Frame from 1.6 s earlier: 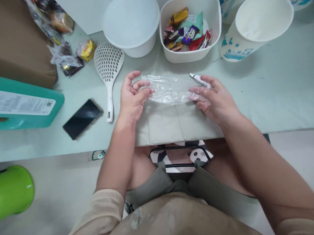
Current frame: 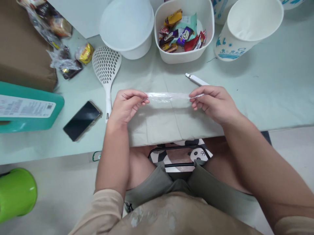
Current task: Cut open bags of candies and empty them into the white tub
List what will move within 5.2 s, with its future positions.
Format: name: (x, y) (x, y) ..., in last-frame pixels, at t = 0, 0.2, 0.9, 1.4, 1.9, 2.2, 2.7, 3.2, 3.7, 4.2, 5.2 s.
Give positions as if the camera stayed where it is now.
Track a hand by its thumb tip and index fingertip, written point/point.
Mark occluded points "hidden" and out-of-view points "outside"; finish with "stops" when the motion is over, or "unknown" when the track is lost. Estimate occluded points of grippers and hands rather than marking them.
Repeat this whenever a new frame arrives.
clear plastic wrap: (169, 99) (168, 97) (175, 101) (169, 110) (177, 102) (175, 103) (173, 99) (177, 101) (178, 100) (242, 43) hidden
left hand: (145, 98)/(144, 97) (146, 97)/(143, 95) (156, 94)/(153, 92) (164, 92)/(162, 91) (175, 102)/(178, 102) (179, 103)/(174, 102) (174, 95)/(167, 95) (179, 100)/(178, 98) (180, 101)/(175, 104) (175, 93)/(172, 105) (80, 86)/(81, 97)
right hand: (191, 95)/(191, 97) (188, 96)/(189, 98) (197, 116)/(181, 121) (174, 121)/(174, 128) (177, 105)/(180, 116) (169, 110)/(174, 118) (169, 107)/(174, 100) (175, 102)/(174, 98) (175, 104)/(174, 97) (235, 48)/(233, 39) (125, 86)/(115, 82)

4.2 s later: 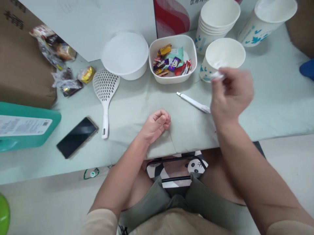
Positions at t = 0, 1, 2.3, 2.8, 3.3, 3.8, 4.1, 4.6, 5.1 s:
white utility knife: (194, 103) (194, 103) (188, 102) (198, 98) (165, 120) (159, 119) (156, 120) (152, 123) (151, 123)
clear plastic candy bag: (86, 74) (86, 74) (165, 109) (161, 103) (158, 111) (160, 110) (158, 106) (152, 103) (143, 102)
yellow wrapped candy bar: (88, 75) (88, 75) (170, 113) (161, 110) (156, 121) (156, 119) (155, 115) (148, 112) (141, 109)
red and white patterned candy: hidden hidden hidden (154, 98) (147, 103) (150, 101) (146, 100) (139, 99) (130, 97)
small round red candy: hidden hidden (153, 104) (167, 100) hidden hidden hidden (149, 110) (143, 109)
left hand: (167, 114)/(166, 122) (82, 106)/(82, 116) (151, 111)/(150, 101) (160, 105)/(155, 97) (136, 97)/(154, 105) (136, 96)/(158, 104) (132, 94)/(154, 99) (127, 90)/(144, 95) (114, 87)/(136, 91)
right hand: (213, 79)/(210, 72) (123, 105)/(115, 102) (179, 108)/(178, 97) (196, 106)/(194, 106) (171, 129)/(161, 117) (164, 127)/(153, 115) (163, 128)/(152, 116) (162, 131)/(149, 120) (165, 131)/(153, 122)

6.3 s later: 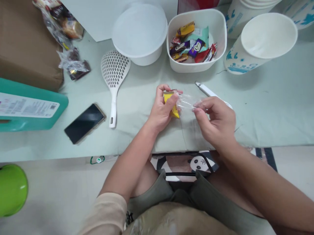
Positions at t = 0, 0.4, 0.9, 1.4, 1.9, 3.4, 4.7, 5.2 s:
clear plastic candy bag: (181, 104) (172, 114) (172, 124) (185, 126) (185, 108) (184, 112) (170, 121) (168, 118)
yellow wrapped candy bar: (171, 104) (174, 111) (175, 123) (182, 129) (182, 113) (186, 112) (170, 123) (170, 123)
red and white patterned candy: (174, 98) (176, 102) (177, 107) (189, 119) (182, 100) (182, 102) (162, 110) (162, 110)
small round red candy: hidden hidden hidden (198, 128) (195, 104) (200, 105) (174, 112) (174, 112)
left hand: (179, 90)/(170, 91) (172, 90)/(169, 90) (176, 115)/(187, 97) (191, 112)/(193, 110) (183, 97)/(183, 93) (171, 112)/(170, 88) (150, 111)/(149, 97) (148, 99)/(146, 109)
right hand: (194, 110)/(197, 116) (173, 139)/(173, 144) (183, 116)/(186, 117) (204, 97)/(208, 103) (188, 108)/(189, 102) (195, 107)/(196, 106) (204, 112)/(207, 110) (181, 102)/(184, 106)

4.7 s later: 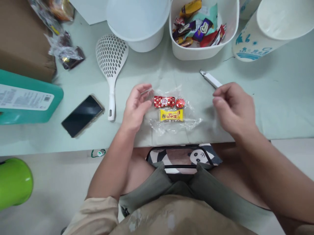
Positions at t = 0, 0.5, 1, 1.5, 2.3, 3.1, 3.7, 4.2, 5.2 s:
clear plastic candy bag: (172, 112) (170, 110) (171, 103) (172, 107) (172, 107) (172, 107) (172, 107) (172, 107) (172, 83)
yellow wrapped candy bar: (171, 116) (171, 116) (171, 116) (172, 117) (200, 96) (204, 87) (246, 20) (203, 23) (203, 23)
red and white patterned candy: (164, 102) (164, 102) (164, 102) (162, 103) (159, 99) (171, 87) (212, 42) (203, 6) (203, 6)
small round red candy: (180, 103) (180, 103) (180, 103) (180, 103) (180, 103) (187, 91) (202, 44) (216, 3) (216, 3)
left hand: (151, 102)/(149, 87) (148, 89)/(147, 100) (141, 84)/(139, 97) (159, 106)/(164, 103) (158, 106)/(161, 96) (163, 96)/(169, 98) (157, 98)/(160, 92) (145, 90)/(138, 81) (137, 89)/(133, 89)
right hand: (209, 103)/(212, 101) (184, 93)/(187, 97) (203, 84)/(206, 88) (173, 118)/(172, 116) (186, 106)/(189, 102) (187, 86)/(185, 80) (204, 38)/(218, 10) (204, 85)/(203, 74) (220, 74)/(224, 70)

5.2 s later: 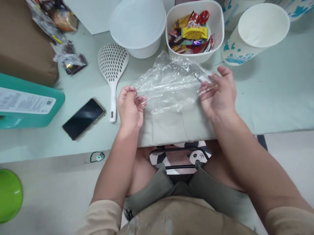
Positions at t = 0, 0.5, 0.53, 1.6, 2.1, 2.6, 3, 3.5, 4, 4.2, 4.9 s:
clear plastic candy bag: (170, 85) (173, 80) (174, 78) (174, 88) (205, 93) (176, 96) (179, 98) (175, 100) (169, 108) (165, 103) (164, 93)
left hand: (138, 91)/(134, 91) (143, 90)/(140, 93) (141, 89)/(138, 92) (185, 121)/(183, 122) (154, 86)/(163, 86) (143, 76)/(153, 92) (152, 86)/(155, 88) (152, 100)/(151, 79) (147, 109)/(154, 81) (147, 112)/(159, 84) (138, 87)/(144, 71)
right hand: (211, 76)/(215, 72) (185, 85)/(192, 77) (184, 86)/(193, 76) (194, 83)/(192, 80) (205, 87)/(200, 76) (201, 84)/(197, 82) (209, 78)/(198, 86) (199, 93)/(194, 80) (203, 87)/(194, 78) (203, 81)/(192, 81) (207, 81)/(200, 77)

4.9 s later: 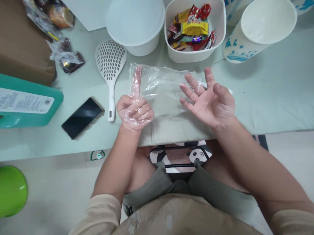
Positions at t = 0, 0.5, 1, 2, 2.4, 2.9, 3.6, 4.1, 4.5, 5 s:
clear plastic candy bag: (162, 93) (146, 98) (174, 108) (176, 107) (175, 95) (178, 90) (177, 94) (174, 101) (174, 99) (179, 103)
left hand: (135, 86)/(142, 69) (128, 83)/(137, 69) (154, 100)/(159, 96) (142, 85)/(156, 97) (159, 97)/(148, 75) (158, 88)/(157, 87) (161, 94)/(157, 105) (157, 87)/(157, 97) (155, 88)/(156, 90) (142, 80)/(151, 98)
right hand: (206, 80)/(199, 76) (173, 113)/(168, 99) (191, 97)/(184, 94) (203, 107)/(192, 112) (194, 103)/(198, 88) (203, 87)/(203, 87) (207, 84)/(204, 92) (192, 98)/(193, 98) (195, 96)/(192, 94) (219, 83)/(205, 100)

